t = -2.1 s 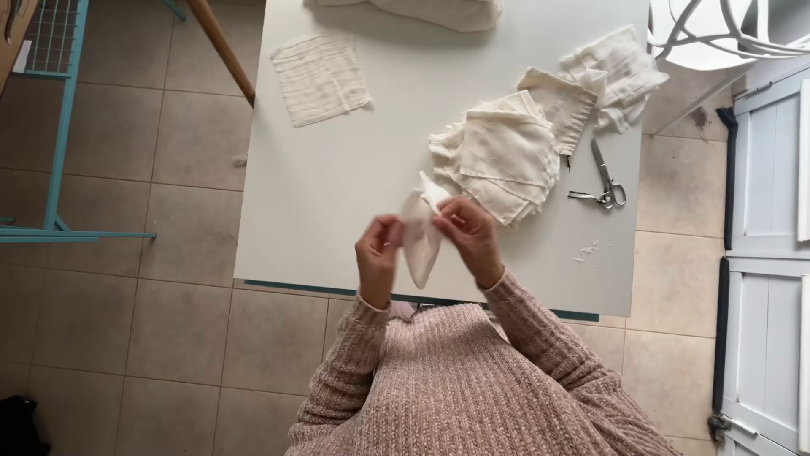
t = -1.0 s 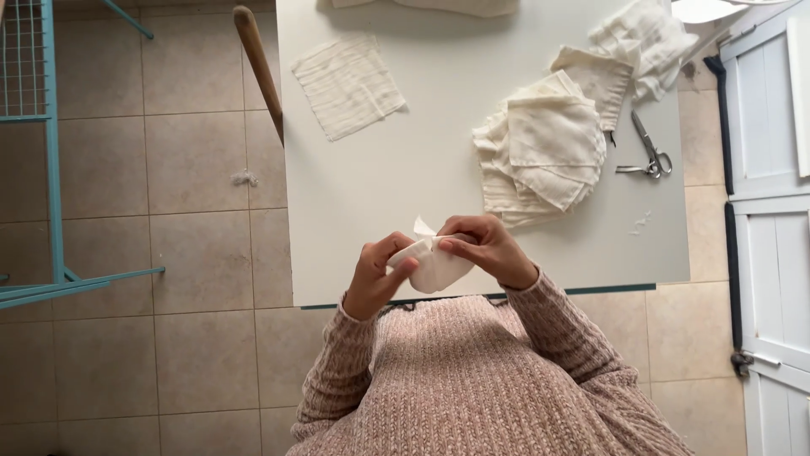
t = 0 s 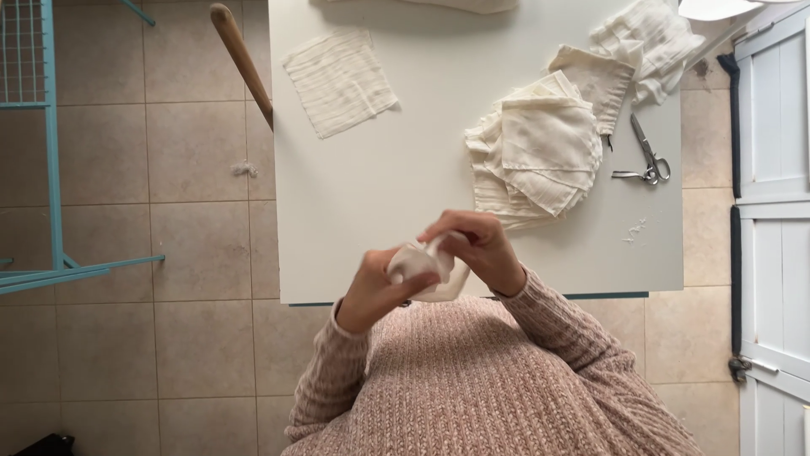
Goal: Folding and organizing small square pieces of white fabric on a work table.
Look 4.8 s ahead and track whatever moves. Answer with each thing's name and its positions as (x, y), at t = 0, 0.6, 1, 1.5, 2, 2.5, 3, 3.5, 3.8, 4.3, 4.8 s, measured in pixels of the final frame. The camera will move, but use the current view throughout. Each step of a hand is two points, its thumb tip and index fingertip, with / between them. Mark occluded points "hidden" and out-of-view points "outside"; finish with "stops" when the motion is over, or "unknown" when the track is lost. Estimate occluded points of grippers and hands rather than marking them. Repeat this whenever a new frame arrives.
white fabric square: (428, 269) (421, 237) (406, 256) (399, 264) (443, 240) (411, 252) (421, 274) (391, 279) (414, 294) (396, 292) (416, 324)
left hand: (433, 273)/(422, 273) (424, 233)/(395, 216) (394, 236)/(387, 216) (396, 250)/(387, 210) (427, 280)/(424, 282) (361, 253)/(406, 246) (394, 293)/(417, 283) (397, 318)/(400, 305) (400, 323)/(380, 323) (333, 309)/(334, 305) (369, 403)/(359, 383)
right hand: (436, 238)/(430, 238) (440, 224)/(441, 211) (407, 271)/(411, 252) (401, 290)/(397, 278) (457, 189)/(455, 183) (439, 214)/(427, 206) (472, 272)/(456, 285) (431, 284)/(415, 282) (420, 230)/(417, 220) (458, 310)/(460, 301) (477, 275)/(474, 269)

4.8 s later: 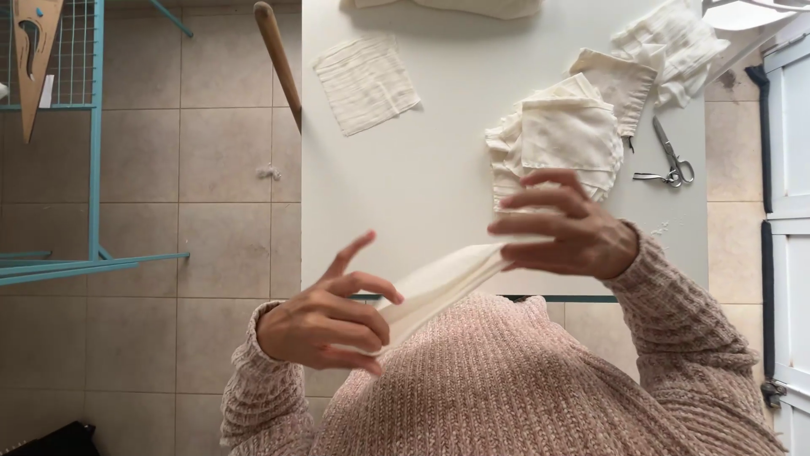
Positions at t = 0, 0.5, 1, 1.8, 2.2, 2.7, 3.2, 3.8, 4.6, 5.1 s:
white fabric square: (437, 289) (430, 232) (434, 247) (416, 228) (404, 210) (402, 191) (371, 184) stops
white fabric square: (568, 136) (568, 136) (568, 136) (568, 136) (568, 136) (568, 136) (561, 129) (484, 197) (470, 218) (446, 218)
left hand: (386, 372)/(377, 355) (379, 255)/(358, 264) (388, 263)/(379, 256) (367, 199)/(354, 187) (417, 221)/(425, 203) (407, 195)/(408, 164) (489, 252)/(500, 229) (435, 201)/(460, 193) (437, 204)/(447, 199) (446, 191)/(438, 174)
right hand: (495, 258)/(493, 249) (489, 237)/(502, 237) (484, 248)/(506, 240) (447, 199)/(452, 180) (417, 218)/(410, 191) (432, 198)/(431, 165) (554, 141)/(554, 140) (506, 167)/(518, 159) (489, 195)/(481, 198) (433, 259)/(440, 235)

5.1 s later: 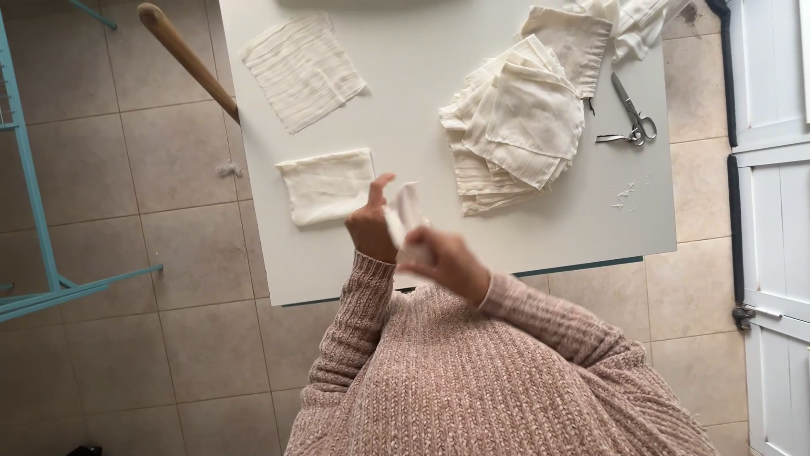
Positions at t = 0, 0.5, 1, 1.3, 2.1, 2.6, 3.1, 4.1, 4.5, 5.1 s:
white fabric square: (406, 225) (436, 232) (439, 253) (412, 233) (429, 262) (417, 306) (411, 327) (404, 264) (398, 254) (407, 241)
left hand: (405, 191)/(394, 175) (418, 236)/(414, 235) (406, 285)/(414, 272) (371, 229)/(402, 208) (363, 226)/(379, 212) (395, 340)/(395, 333) (358, 391)/(324, 372) (343, 284)/(342, 278) (330, 281)/(328, 286) (357, 232)/(357, 223)
right hand: (402, 264)/(406, 238) (439, 215)/(440, 201) (443, 220)/(439, 211) (436, 214)/(424, 202) (477, 270)/(445, 255) (454, 241)/(455, 233) (467, 293)/(473, 277) (443, 256)/(454, 250) (446, 243)/(456, 235) (437, 209)/(442, 191)

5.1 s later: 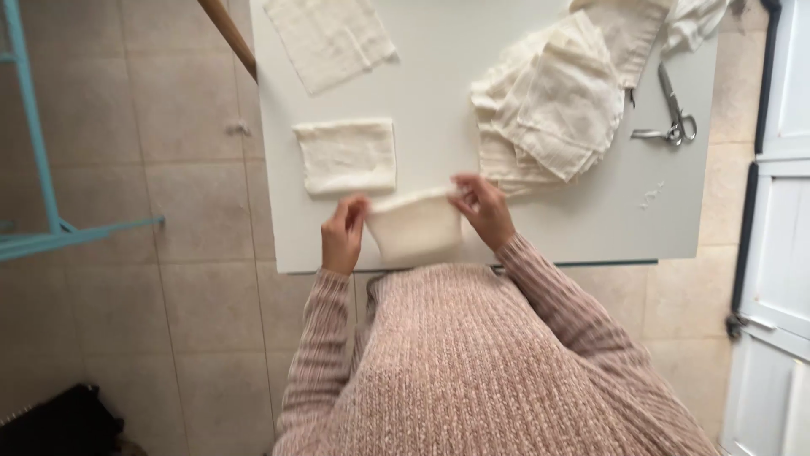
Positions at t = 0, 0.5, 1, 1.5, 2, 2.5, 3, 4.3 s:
white fabric square: (415, 225) (413, 202) (405, 213) (432, 206) (411, 209) (348, 148) (346, 142) (329, 144)
white fabric square: (572, 98) (572, 98) (572, 98) (572, 98) (572, 98) (572, 98) (572, 98) (465, 161)
left hand: (364, 210)/(365, 201) (423, 221)/(428, 194) (380, 203)/(352, 186) (448, 233)/(446, 215) (374, 200)/(368, 189) (299, 123)/(298, 122) (335, 133)/(321, 112) (456, 166)/(460, 158)
right hand: (449, 194)/(456, 176) (422, 208)/(420, 174) (411, 224)/(413, 188) (448, 198)/(434, 214) (430, 197)/(427, 185) (367, 121)/(378, 113) (404, 119)/(415, 97) (470, 170)/(485, 167)

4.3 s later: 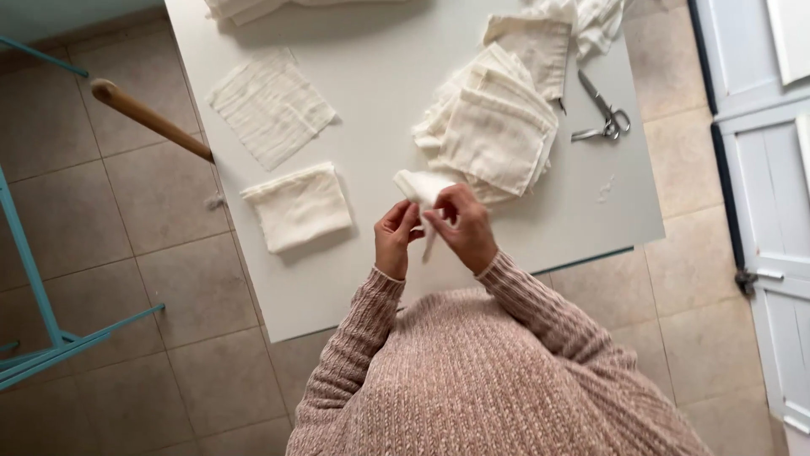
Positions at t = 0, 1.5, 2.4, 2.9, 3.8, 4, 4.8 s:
white fabric square: (425, 198) (410, 231) (423, 250) (427, 255) (385, 262) (371, 266) (451, 260)
left hand: (414, 208)/(417, 199) (405, 228)/(395, 220) (388, 262)/(404, 246) (394, 272)/(420, 241) (337, 250)/(354, 236) (319, 251)/(336, 236) (392, 280)/(382, 270)
right hand: (426, 210)/(439, 204) (419, 251)/(416, 245) (426, 229)/(426, 234) (426, 235)/(436, 244) (427, 297)/(388, 298) (422, 323)/(385, 313) (450, 279)/(447, 277)

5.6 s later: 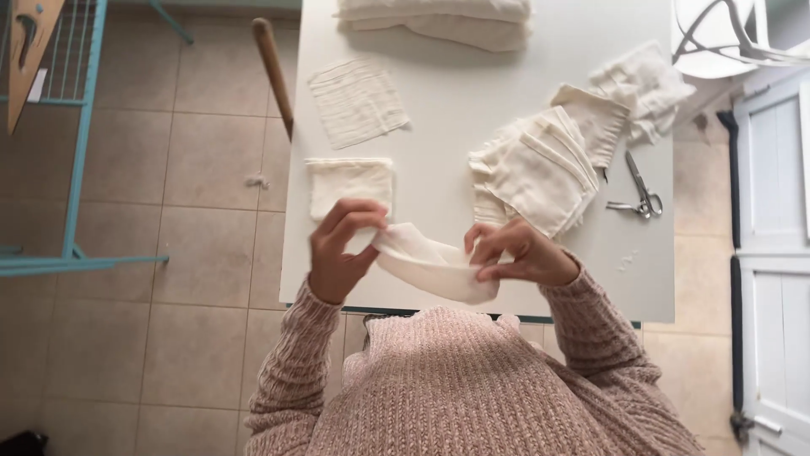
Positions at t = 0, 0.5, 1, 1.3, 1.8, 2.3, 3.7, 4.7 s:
white fabric square: (434, 263) (461, 284) (435, 252) (436, 262) (432, 248) (430, 245) (395, 203) (359, 155)
white fabric square: (537, 185) (537, 185) (537, 185) (537, 185) (537, 185) (537, 185) (537, 185) (548, 159)
left hand: (391, 227)/(387, 223) (421, 333)/(398, 325) (377, 259)/(391, 259) (369, 271)/(378, 280) (379, 275)/(360, 275) (380, 254)/(365, 261) (385, 211)/(387, 203) (399, 172)/(390, 142)
right hand: (477, 277)/(477, 271) (492, 257)/(505, 240) (460, 275)/(458, 274) (457, 255)/(460, 256) (463, 250)/(473, 243) (468, 242)/(484, 242) (404, 229)/(405, 194) (526, 152)/(527, 148)

